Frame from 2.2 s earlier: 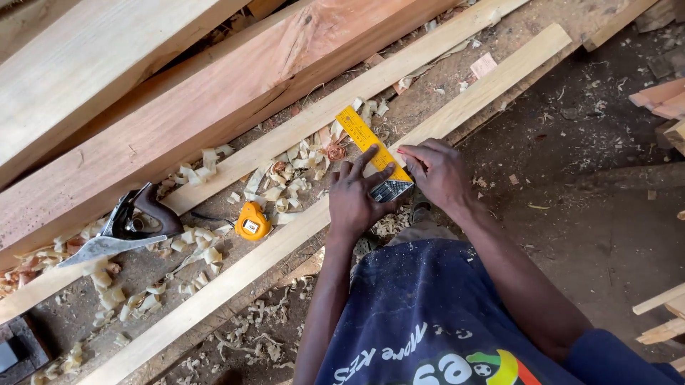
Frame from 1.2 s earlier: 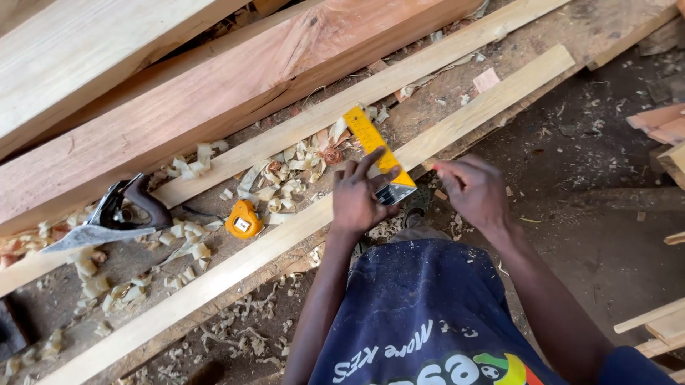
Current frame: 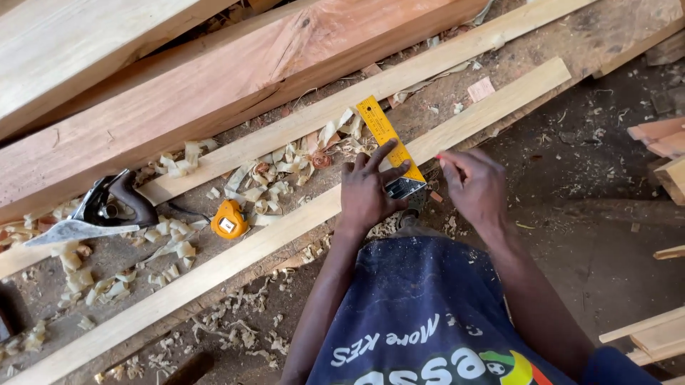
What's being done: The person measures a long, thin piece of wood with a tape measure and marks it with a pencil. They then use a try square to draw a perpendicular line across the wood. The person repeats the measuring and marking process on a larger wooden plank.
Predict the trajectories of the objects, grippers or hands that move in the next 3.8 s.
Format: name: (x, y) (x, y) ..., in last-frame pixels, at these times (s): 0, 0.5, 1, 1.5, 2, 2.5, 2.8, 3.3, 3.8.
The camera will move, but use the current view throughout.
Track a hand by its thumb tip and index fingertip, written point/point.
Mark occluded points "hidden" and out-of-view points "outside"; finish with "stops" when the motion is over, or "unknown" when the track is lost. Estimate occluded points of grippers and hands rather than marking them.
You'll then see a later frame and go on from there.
yellow try square: (393, 148) (407, 138) (412, 138) (428, 124) (446, 116) (458, 108) (465, 106) (476, 94) (479, 95)
short red pencil: (441, 157) (428, 146) (461, 163) (452, 134) (494, 130) (485, 124) (513, 139) (503, 104) (505, 105)
left hand: (406, 203)/(411, 166) (420, 194)/(424, 158) (425, 189)/(428, 154) (441, 181)/(446, 144) (456, 170)/(462, 134) (465, 165)/(476, 127) (473, 161)/(482, 123) (494, 151)/(497, 114) (490, 152)/(497, 114)
right hand: (446, 167)/(438, 157) (428, 147)/(423, 137) (469, 170)/(459, 160) (453, 136)/(446, 129) (500, 136)/(493, 128) (489, 126)/(478, 121) (520, 142)/(513, 134) (506, 104)/(500, 97) (508, 103)/(500, 95)

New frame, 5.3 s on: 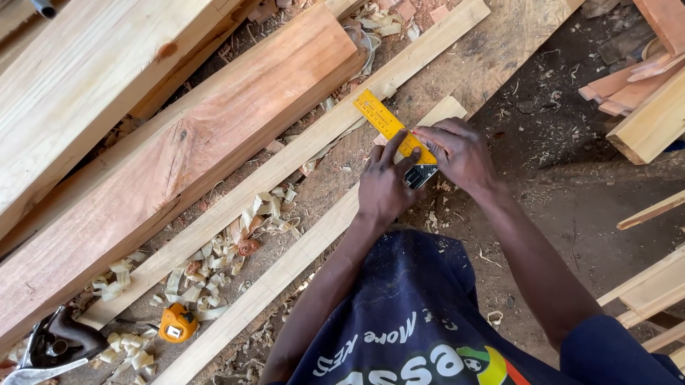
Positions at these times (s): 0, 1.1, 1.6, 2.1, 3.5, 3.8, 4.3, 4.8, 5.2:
yellow try square: (397, 135) (415, 117) (413, 118) (372, 152) (216, 259) stops
short red pencil: (418, 135) (441, 117) (445, 121) (475, 171) (388, 210) (385, 223) (471, 163) (489, 129) (500, 121)
long thin pale wood strip: (237, 312) (237, 312) (237, 312) (237, 312) (254, 311) (260, 304) (266, 296) (274, 290) (278, 292)
left hand: (421, 188)/(420, 153) (445, 170)/(444, 135) (440, 169)/(441, 134) (380, 202)/(378, 180) (294, 291)/(272, 267) (327, 265)/(309, 243) (316, 278)/(301, 247) (316, 280)/(306, 246) (316, 280)/(307, 247)
right hand: (429, 142)/(419, 133) (445, 118)/(439, 113) (454, 124)/(442, 119) (473, 172)/(475, 161) (381, 200)/(387, 195) (375, 215)/(380, 210) (476, 154)/(476, 148) (479, 119)/(485, 115) (490, 112)/(495, 107)

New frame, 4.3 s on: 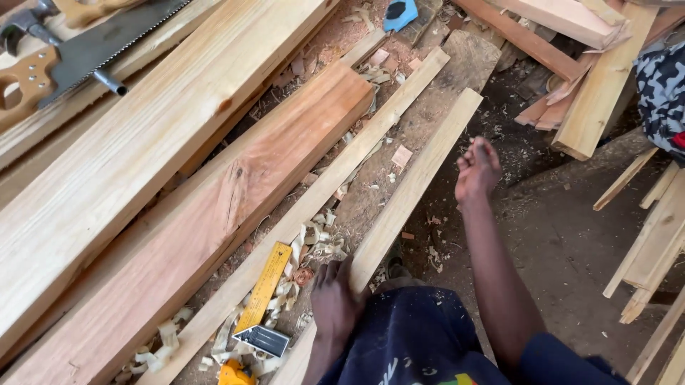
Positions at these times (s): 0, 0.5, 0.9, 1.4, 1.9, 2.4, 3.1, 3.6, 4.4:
short red pencil: (475, 150) (475, 129) (481, 123) (484, 116) (470, 142) (460, 154) (455, 159) (444, 181) (439, 184)
long thin pale wood strip: (319, 326) (327, 314) (331, 313) (332, 317) (327, 322) (327, 321) (322, 331) stops
right hand: (477, 141)/(475, 138) (465, 124)/(469, 120) (470, 118)/(473, 113) (472, 116)/(475, 113) (456, 139)/(460, 137) (448, 151)/(451, 148) (450, 154)/(448, 154) (434, 172)/(436, 173) (427, 177)/(427, 177)

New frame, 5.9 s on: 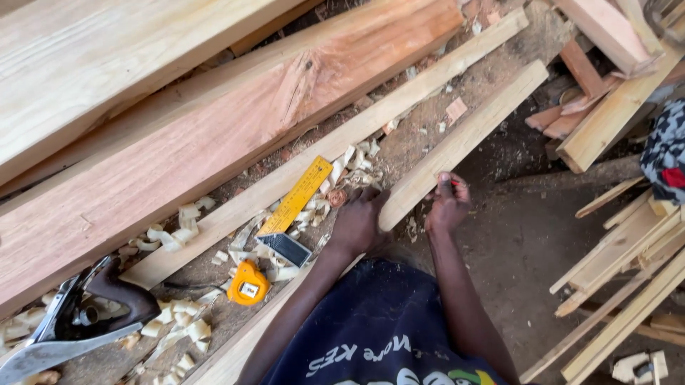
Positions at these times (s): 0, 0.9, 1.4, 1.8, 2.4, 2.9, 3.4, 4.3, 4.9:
short red pencil: (453, 183) (423, 210) (427, 205) (425, 205) (425, 206) (421, 207) (453, 210) (487, 183) (595, 79)
long thin pale wood strip: (333, 267) (331, 267) (330, 266) (331, 263) (334, 260) (329, 265) (337, 270) (337, 265) (343, 250)
left hand: (395, 239)/(388, 196) (389, 236)/(384, 193) (388, 237)/(385, 194) (388, 235)/(385, 195) (387, 237)/(382, 197) (389, 238)/(381, 199) (396, 247)/(388, 201) (377, 266)/(337, 252) (378, 256)/(336, 236)
right hand: (445, 174)/(445, 174) (413, 201)/(413, 201) (418, 199)/(419, 198) (417, 198)/(418, 198) (415, 198)/(418, 198) (417, 200)/(418, 200) (461, 209)/(459, 200) (478, 178)/(487, 167) (584, 73)/(597, 64)

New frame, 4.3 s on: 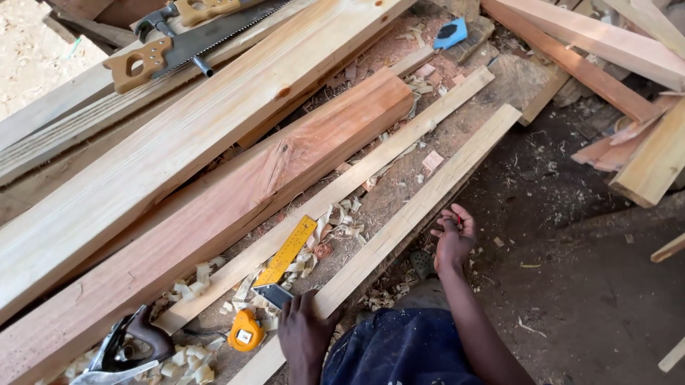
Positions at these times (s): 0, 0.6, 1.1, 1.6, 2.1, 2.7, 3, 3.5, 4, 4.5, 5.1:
short red pencil: (457, 221) (551, 112) (522, 96) hidden hidden (494, 157) (404, 217) (416, 225) (433, 179) (427, 195) (425, 200)
long thin pale wood strip: (317, 309) (322, 292) (340, 282) (341, 268) (327, 267) stops
yellow-orange tape measure: (246, 332) (246, 332) (246, 332) (246, 332) (244, 303) (244, 340) (379, 256) (401, 256) (381, 254) (367, 275) (377, 273)
left hand: (347, 308)/(314, 296) (343, 297)/(311, 281) (346, 303)/(324, 276) (368, 255)/(339, 236) (267, 289)/(231, 293) (248, 342)/(230, 309) (398, 258)/(366, 227) (425, 257)/(382, 224) (393, 247)/(387, 237) (384, 258)/(376, 258) (391, 256)/(387, 257)
right hand: (447, 218)/(454, 206) (538, 108)/(547, 99) (516, 90)/(518, 84) (518, 86)/(516, 86) (483, 126)/(471, 119) (481, 151)/(475, 149) (394, 222)/(386, 219) (409, 247)/(395, 237) (420, 201)/(415, 189) (413, 211)/(408, 201) (412, 219)/(407, 209)

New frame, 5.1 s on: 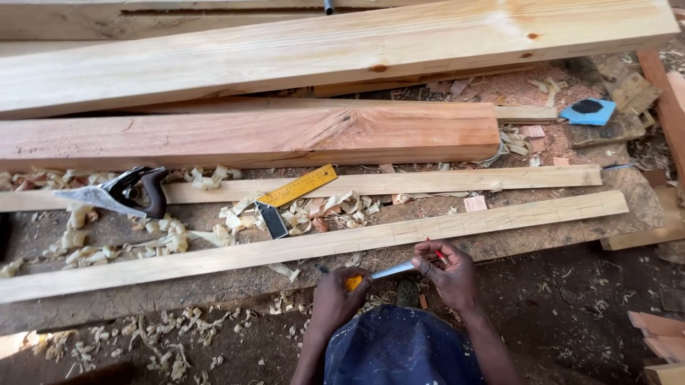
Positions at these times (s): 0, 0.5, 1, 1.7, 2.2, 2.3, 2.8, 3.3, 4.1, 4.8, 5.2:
short red pencil: (440, 255) (435, 259) (429, 258) (427, 253) (450, 241) (455, 242) (458, 249) (448, 256) (430, 259) stops
right hand: (415, 262)/(417, 250) (416, 264)/(416, 255) (412, 263)/(411, 256) (412, 258)/(410, 250) (434, 242)/(431, 236) (439, 241)/(437, 235) (445, 247)/(443, 240) (432, 257)/(431, 250) (415, 265)/(416, 257) (413, 263)/(411, 251) (420, 262)/(416, 250)

